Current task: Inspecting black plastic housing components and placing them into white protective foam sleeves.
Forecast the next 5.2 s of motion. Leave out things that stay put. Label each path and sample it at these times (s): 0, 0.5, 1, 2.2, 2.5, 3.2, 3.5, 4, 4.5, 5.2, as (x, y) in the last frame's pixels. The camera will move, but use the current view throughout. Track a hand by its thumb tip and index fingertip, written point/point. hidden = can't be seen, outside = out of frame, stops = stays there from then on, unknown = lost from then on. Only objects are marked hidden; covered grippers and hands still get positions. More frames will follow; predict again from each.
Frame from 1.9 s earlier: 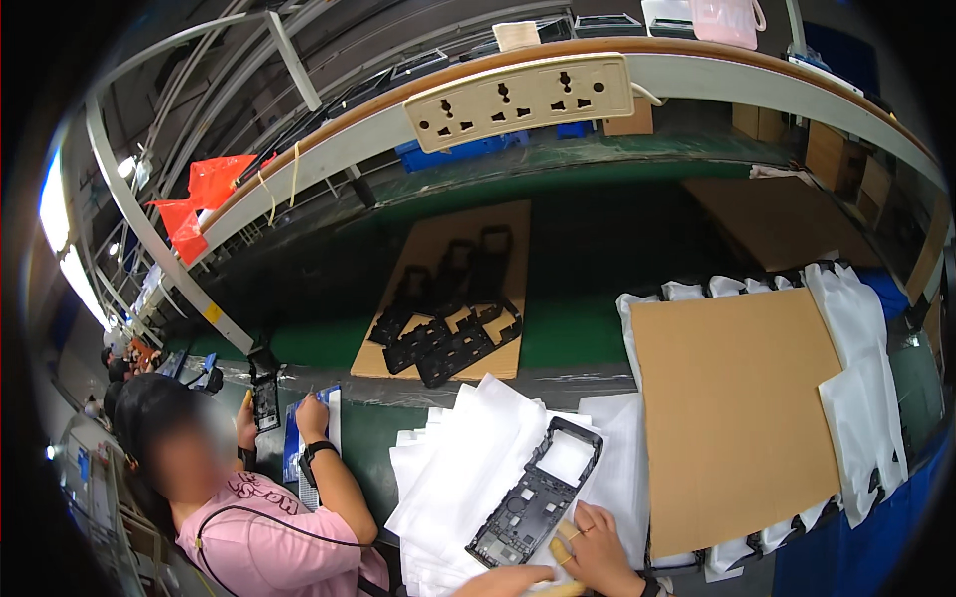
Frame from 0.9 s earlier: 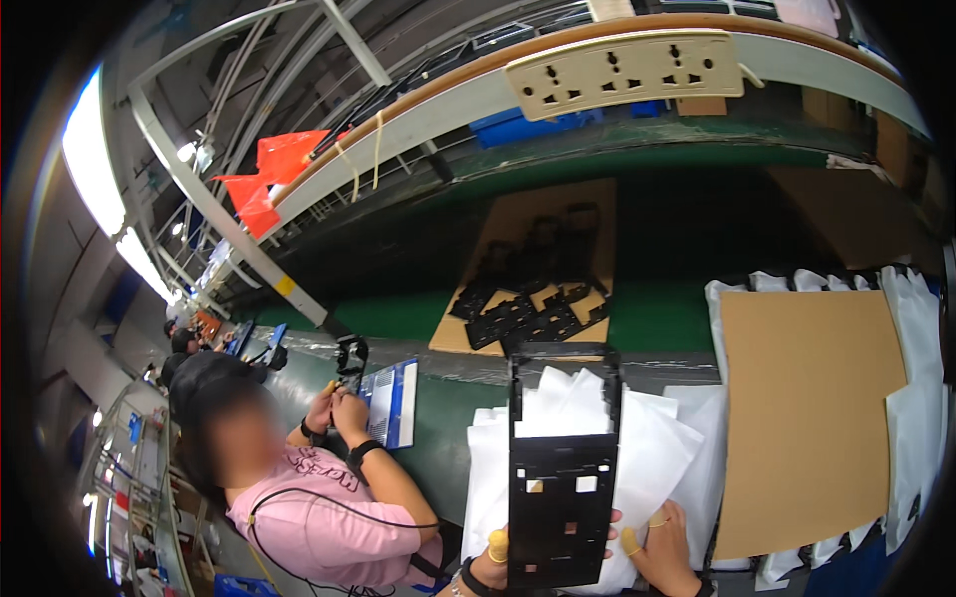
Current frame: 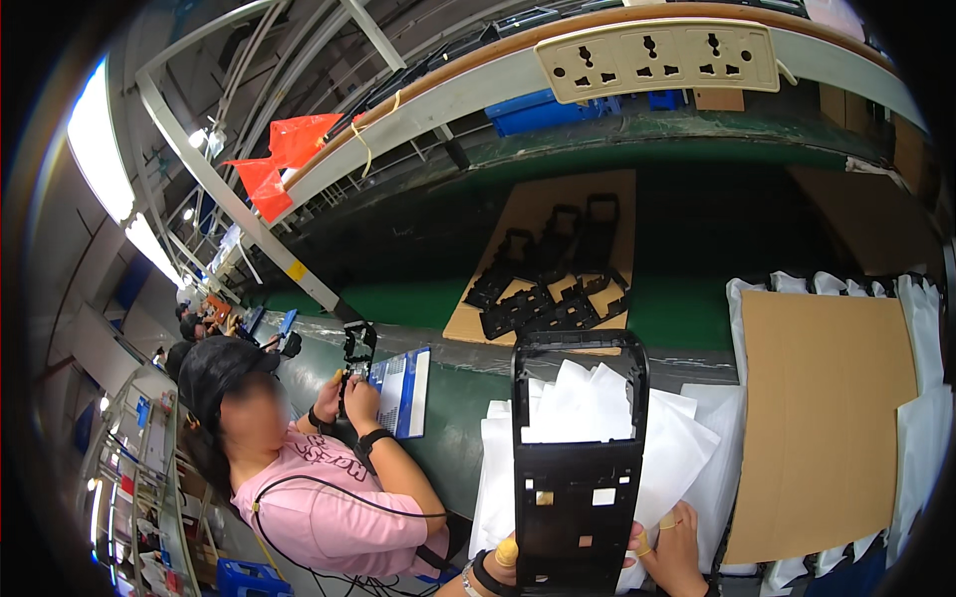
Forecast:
black plastic housing: (577, 463) (555, 434) (559, 439) (514, 444) (517, 450) (607, 319) (597, 327) (581, 311) (583, 258) (577, 302)
white foam sleeve: hidden hidden hidden hidden hidden hidden hidden hidden (907, 463) (848, 503)
left hand: (511, 516)/(613, 500) (477, 431)/(567, 392) (509, 468)/(598, 425) (436, 446)/(531, 403) (440, 452)/(545, 410) (605, 373)/(601, 334) (581, 374)/(582, 344) (579, 349)/(567, 325) (591, 285)/(570, 267) (817, 504)/(837, 463)
right hand: (636, 535)/(655, 504) (639, 533)/(656, 502) (643, 528)/(661, 497) (638, 527)/(661, 501) (639, 528)/(662, 501) (640, 538)/(658, 508) (635, 540)/(655, 509) (631, 540)/(651, 507) (611, 536)/(625, 511) (621, 531)/(635, 508)

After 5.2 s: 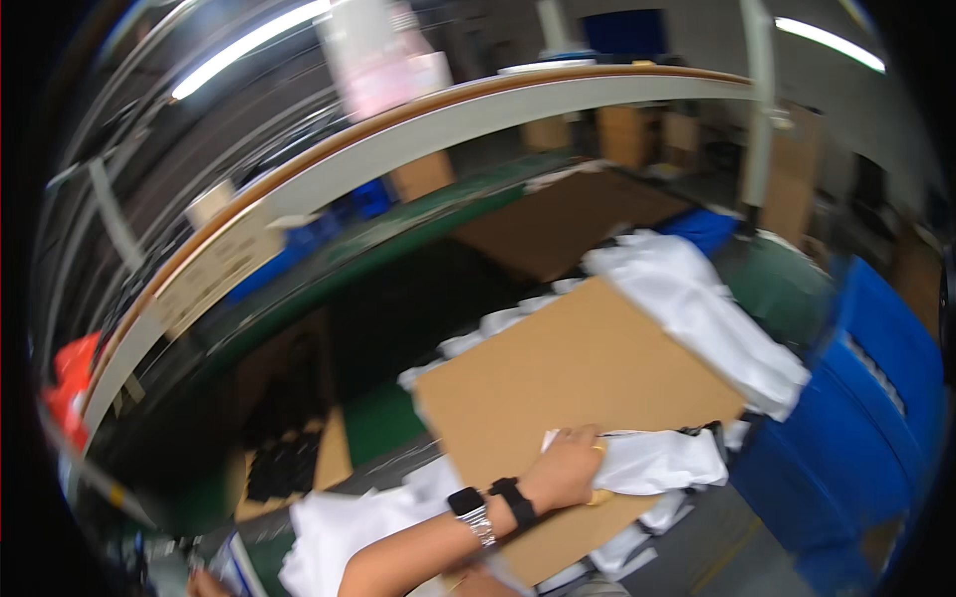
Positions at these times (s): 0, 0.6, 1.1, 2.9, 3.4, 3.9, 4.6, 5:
black plastic housing: (690, 433) (318, 540) (325, 535) (308, 572) (309, 575) (273, 561) (297, 543) (324, 518)
white foam sleeve: (642, 461) (353, 568) (360, 566) (324, 569) stops
left hand: (607, 484)/(599, 445) outside/(340, 585) outside/(327, 573) outside outside/(382, 596) (248, 585)/(292, 546) outside/(293, 567) (337, 559)/(338, 526)
right hand: outside/(449, 580) outside/(460, 570) outside/(460, 564) (472, 592)/(455, 557) (466, 593)/(449, 558) (463, 593)/(455, 553) unknown

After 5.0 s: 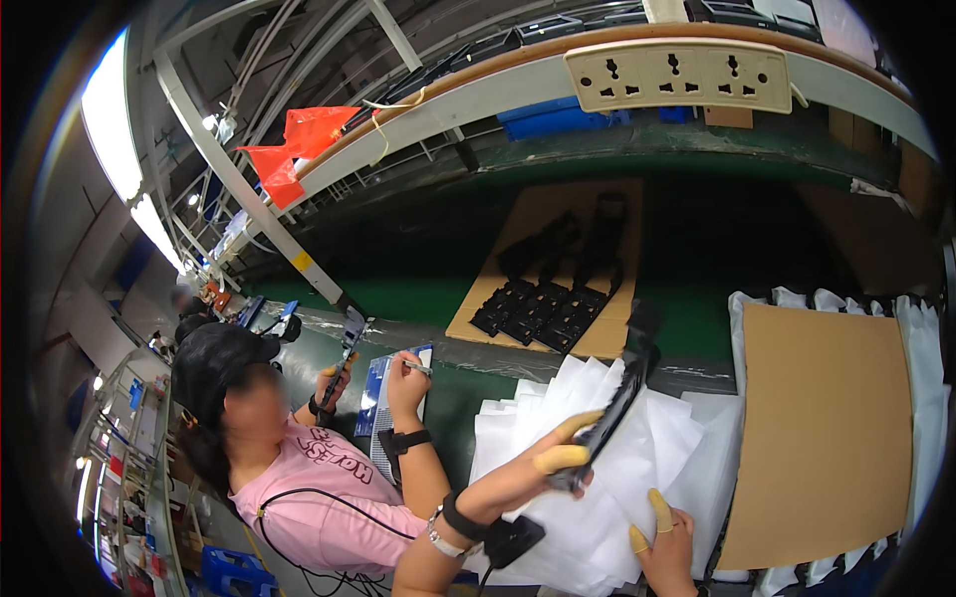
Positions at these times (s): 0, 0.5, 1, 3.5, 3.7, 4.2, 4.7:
black plastic housing: (615, 406) (615, 317) (606, 313) stops
stack of white foam sleeves: (583, 478) (583, 478) (583, 478) (610, 436) (603, 443) (576, 482) (582, 432)
left hand: (595, 456)/(600, 415) (622, 360)/(602, 325) (594, 378)/(559, 330) (520, 546)/(527, 496) (523, 539)/(533, 486) (541, 490)/(538, 459) (671, 416)/(676, 358)
right hand: (638, 533)/(657, 492) (632, 537)/(655, 497) (635, 536)/(655, 494) (377, 368)/(381, 367) (512, 442)/(524, 410) (615, 534)/(613, 502) (579, 550)/(584, 514)

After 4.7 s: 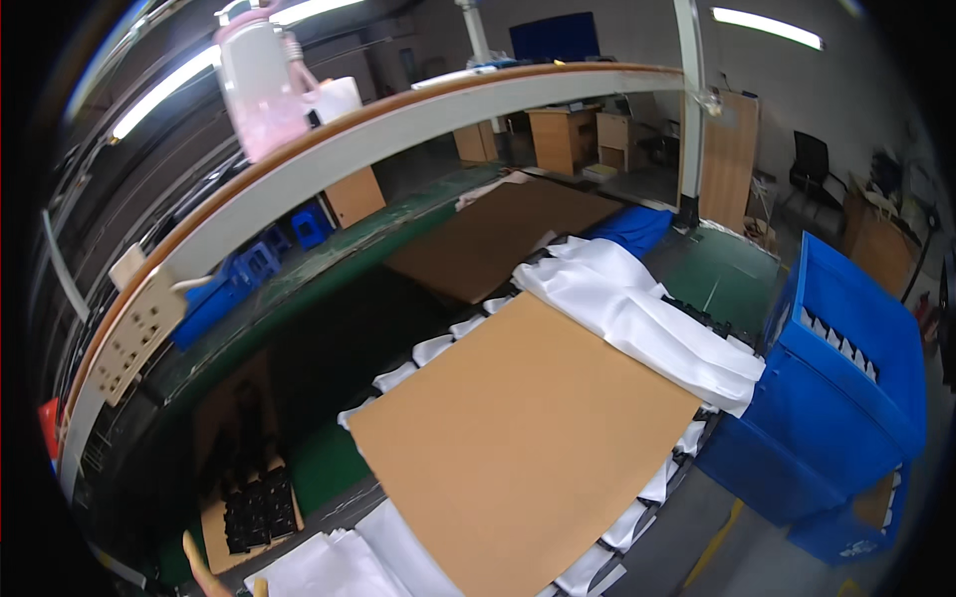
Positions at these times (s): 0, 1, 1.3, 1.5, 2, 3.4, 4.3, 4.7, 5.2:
black plastic housing: hidden (558, 422) (469, 505) (395, 561) outside outside outside outside outside
white foam sleeve: (680, 346) (553, 467) (333, 583) outside outside outside outside outside outside
left hand: (326, 553)/(289, 513) (549, 500)/(536, 431) (452, 593)/(378, 516) outside outside outside outside outside outside

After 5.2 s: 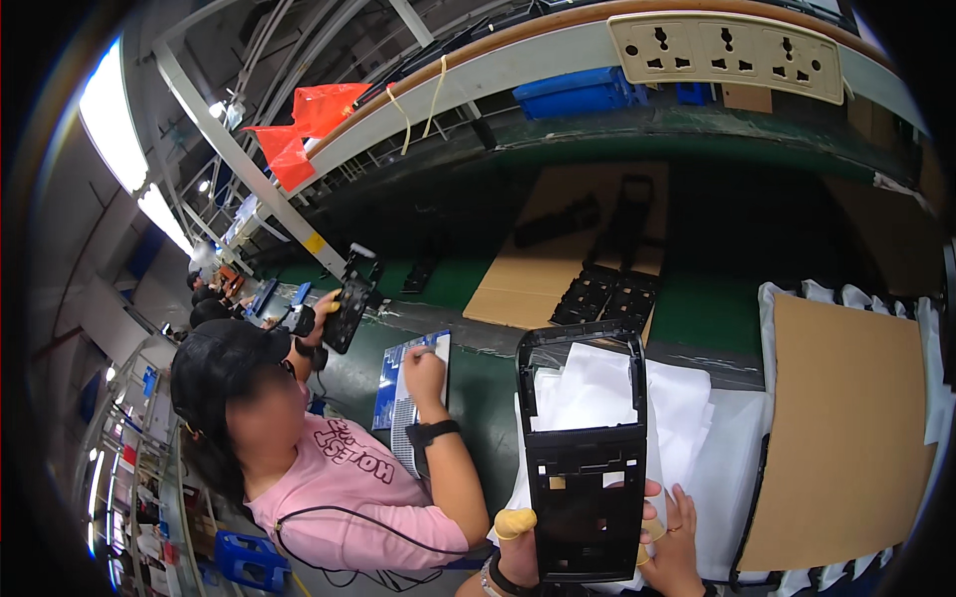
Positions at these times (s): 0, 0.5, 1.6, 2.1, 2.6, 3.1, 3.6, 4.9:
black plastic housing: (584, 455) (563, 435) (583, 403) (527, 260) (533, 280) stops
black plastic housing: hidden hidden hidden hidden hidden (904, 401) (901, 437) (647, 465)
white foam sleeve: hidden hidden hidden hidden hidden (917, 403) (876, 452) (656, 493)
left hand: (512, 507)/(622, 462) (467, 418)/(578, 381) (586, 458)/(561, 406) (542, 285)/(523, 271) (842, 378)/(842, 359) (896, 427)/(879, 402) (826, 485)/(852, 426) outside/(569, 541)
right hand: (635, 540)/(637, 509) (637, 542)/(635, 514) (636, 545)/(639, 513) (630, 542)/(639, 516) (608, 534)/(612, 500) (618, 518)/(628, 489) (625, 530)/(639, 496) (629, 540)/(665, 492)

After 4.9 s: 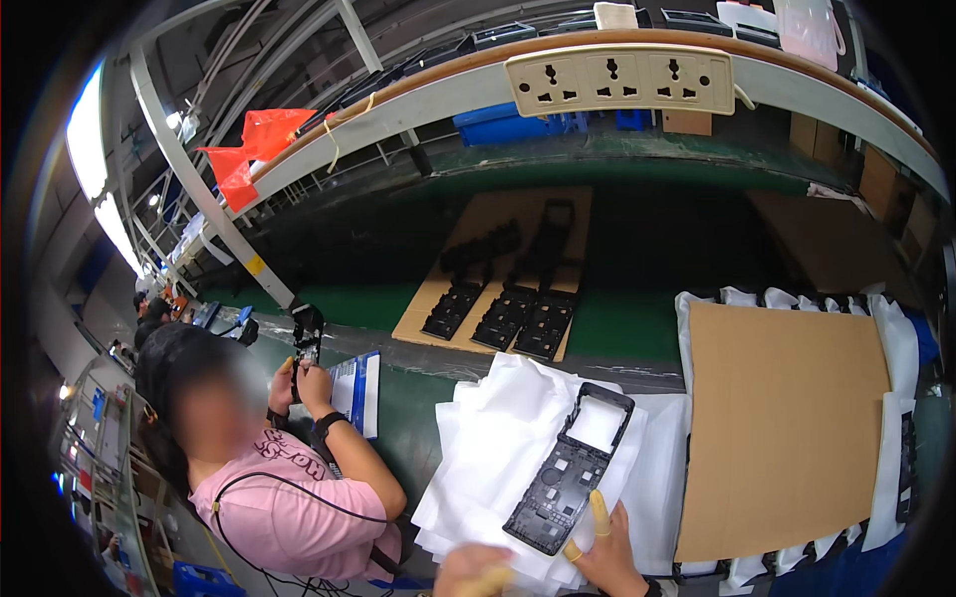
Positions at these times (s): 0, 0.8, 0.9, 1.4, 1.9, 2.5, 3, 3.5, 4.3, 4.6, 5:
black plastic housing: (569, 470) (528, 458) (515, 458) (514, 462) (511, 450) (506, 428) (570, 412) (542, 376) hidden hidden hidden
white foam sleeve: (887, 469) (887, 469) (887, 469) (887, 469) (887, 469) (887, 469) (887, 469) (887, 469) (887, 469) (879, 486) (873, 493)
left hand: outside/(489, 537) (490, 511)/(521, 475) (451, 528)/(536, 493) (437, 540)/(510, 526) unknown
right hand: (562, 543)/(590, 494) (558, 545)/(573, 515) (559, 542)/(580, 516) (564, 540)/(584, 509) (567, 536)/(582, 507) (566, 538)/(580, 509) (566, 537)/(579, 509) (568, 537)/(581, 510) (553, 538)/(560, 505) (589, 541)/(589, 510) (645, 531)/(651, 507)

